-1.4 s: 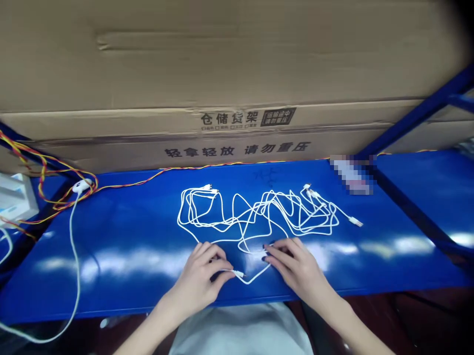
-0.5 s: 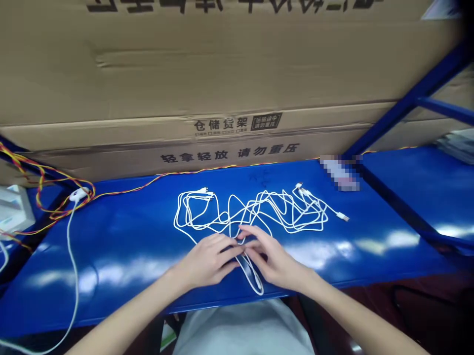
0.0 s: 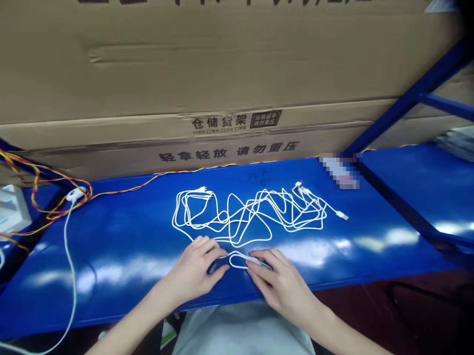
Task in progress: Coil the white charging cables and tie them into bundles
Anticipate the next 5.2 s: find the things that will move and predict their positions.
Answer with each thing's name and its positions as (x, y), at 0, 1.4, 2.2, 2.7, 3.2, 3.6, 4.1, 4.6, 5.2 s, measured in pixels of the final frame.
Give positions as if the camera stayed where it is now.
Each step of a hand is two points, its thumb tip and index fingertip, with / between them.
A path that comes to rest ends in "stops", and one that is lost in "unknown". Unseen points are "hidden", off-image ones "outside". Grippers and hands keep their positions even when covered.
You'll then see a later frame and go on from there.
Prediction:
white charging cable: (240, 258) (225, 219) (228, 208) (225, 216) (221, 220) (191, 208) (176, 205) (180, 203) (182, 205)
left hand: (229, 266)/(230, 259) (225, 212)/(228, 211) (222, 208)/(223, 209) (223, 209)/(226, 209) (233, 224)/(233, 218) (196, 196)/(198, 199) (177, 179)/(175, 195) (203, 201)/(198, 212) (193, 190)/(196, 196)
right hand: (254, 271)/(244, 263) (232, 223)/(228, 224) (230, 210)/(233, 200) (221, 218)/(221, 209) (221, 236)/(214, 223) (304, 222)/(293, 206) (311, 248)/(306, 246) (330, 175)/(327, 174) (239, 184)/(236, 194)

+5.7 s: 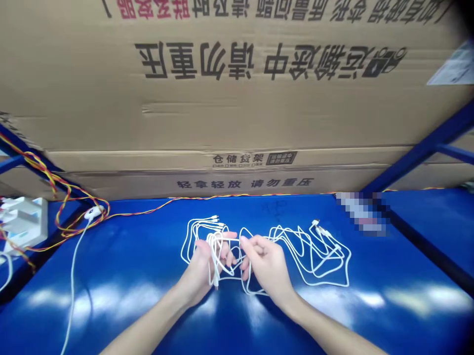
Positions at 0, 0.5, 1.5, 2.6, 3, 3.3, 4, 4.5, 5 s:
white charging cable: (218, 254) (190, 244) (220, 262) (224, 254) (208, 237) (206, 240) (197, 246) (188, 244) (195, 249)
tangle of white cables: (285, 248) (285, 248) (285, 248) (286, 258) (290, 259) stops
black twist tie: hidden hidden hidden hidden hidden hidden (250, 209) (202, 268) (200, 256)
left hand: (214, 238)/(231, 242) (180, 213)/(190, 234) (241, 255)/(237, 248) (227, 252)/(220, 255) (214, 239)/(210, 239) (205, 246)/(208, 240) (199, 260)/(197, 231) (188, 251)/(190, 254) (197, 256)/(201, 254)
right hand: (240, 236)/(244, 254) (232, 284)/(231, 299) (231, 262)/(230, 262) (328, 267)/(317, 248) (313, 226)/(305, 223) (255, 214)/(256, 212) (251, 212)/(252, 213) (202, 272)/(204, 265) (202, 259)/(203, 260)

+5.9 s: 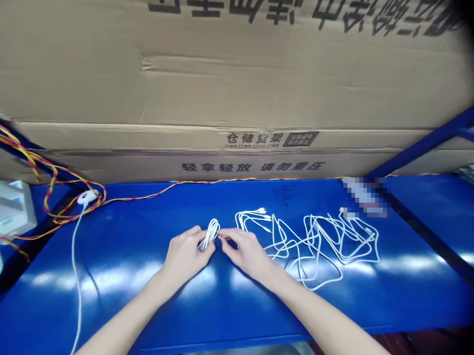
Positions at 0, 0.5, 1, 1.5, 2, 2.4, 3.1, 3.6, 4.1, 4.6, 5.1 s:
white charging cable: (210, 235) (211, 241) (204, 240) (203, 240) (202, 238) (204, 238) (203, 237) (206, 241) (209, 246) (204, 247) (203, 246)
left hand: (210, 239)/(210, 244) (210, 242)/(213, 230) (205, 236)/(208, 225) (207, 236)/(212, 235) (208, 240)/(211, 231) (210, 241)/(213, 236) (210, 238)/(213, 238) (212, 238)/(213, 240) (210, 245)/(215, 247) (212, 249)/(212, 248) (211, 249)/(209, 232)
right hand: (223, 241)/(215, 233) (223, 244)/(210, 246) (224, 246)/(210, 249) (215, 244)/(210, 247) (215, 241)/(210, 242) (216, 240)/(212, 241) (218, 241)/(212, 242) (218, 241)/(215, 243) (220, 241)/(216, 244) (221, 241)/(216, 244) (216, 241)/(212, 242)

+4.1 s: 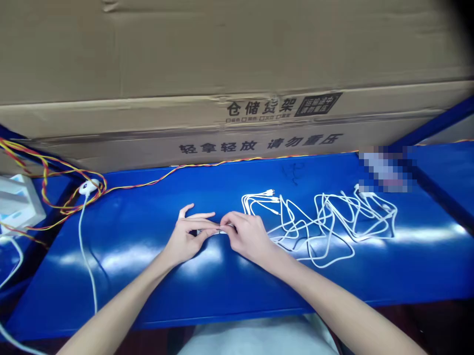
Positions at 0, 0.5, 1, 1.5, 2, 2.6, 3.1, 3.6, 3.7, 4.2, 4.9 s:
white charging cable: (215, 232) (207, 233) (207, 233) (233, 246) (213, 216) (213, 219) (161, 204) (158, 205) (147, 205) (131, 214) (131, 214)
black twist tie: (220, 230) (221, 229) (217, 229) (225, 240) (215, 219) (211, 220) (162, 204) (160, 204) (149, 204) (143, 206) (134, 209)
left hand: (217, 229)/(221, 231) (218, 233)/(218, 232) (217, 232)/(214, 217) (217, 250)/(231, 248) (214, 223)/(214, 221) (208, 224)/(211, 222) (168, 205)/(162, 205) (162, 207)/(154, 203) (153, 207)/(145, 205) (183, 203)/(179, 201) (280, 207)/(278, 208)
right hand: (226, 225)/(222, 228) (227, 225)/(222, 227) (222, 225)/(218, 226) (228, 243)/(225, 241) (219, 225)/(214, 225) (221, 263)/(204, 234) (298, 310)/(269, 277) (391, 261)/(372, 237) (401, 259)/(383, 236) (411, 226)/(403, 217) (391, 217)/(384, 206)

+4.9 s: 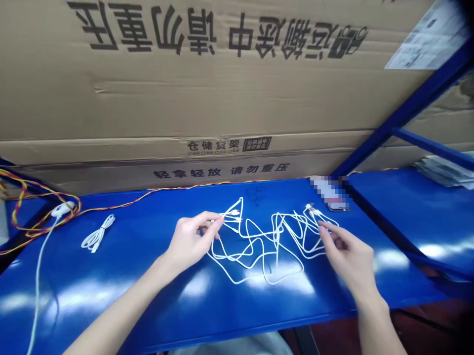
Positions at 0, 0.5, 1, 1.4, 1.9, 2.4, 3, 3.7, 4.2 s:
white charging cable: (224, 214) (188, 219) (186, 247) (187, 248) (174, 251) (192, 222) (178, 238) (162, 246) (165, 244)
tangle of white cables: (274, 241) (269, 240) (258, 240) (262, 241) (271, 241) (270, 243) (266, 243) (274, 238) (274, 238)
left hand: (221, 222)/(223, 224) (176, 224)/(179, 222) (183, 249)/(182, 251) (192, 236)/(192, 234) (244, 250)/(243, 251) (183, 226)/(186, 226) (165, 234)/(170, 227) (152, 227)/(156, 213) (154, 226)/(155, 226)
right hand: (319, 230)/(317, 222) (282, 229)/(276, 223) (272, 218)/(262, 214) (270, 229)/(262, 228) (273, 251)/(269, 249) (278, 248)/(276, 244) (283, 217)/(282, 209) (192, 231)/(184, 220) (170, 271)/(156, 272)

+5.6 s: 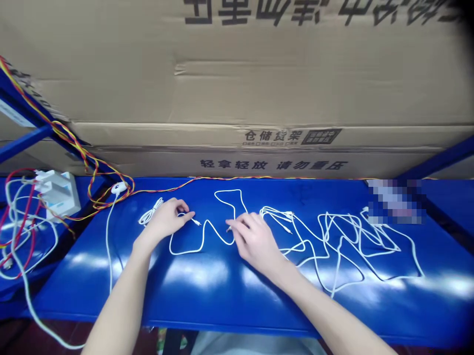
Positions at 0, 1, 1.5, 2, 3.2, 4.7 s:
left hand: (194, 211)/(188, 213) (190, 217)/(188, 221) (188, 215)/(184, 220) (202, 230)/(201, 219) (203, 238)/(200, 229) (216, 256)/(202, 235)
right hand: (233, 231)/(224, 225) (215, 237)/(212, 226) (219, 235)/(220, 234) (217, 234)/(214, 222) (217, 242)/(210, 242) (218, 243)/(211, 237)

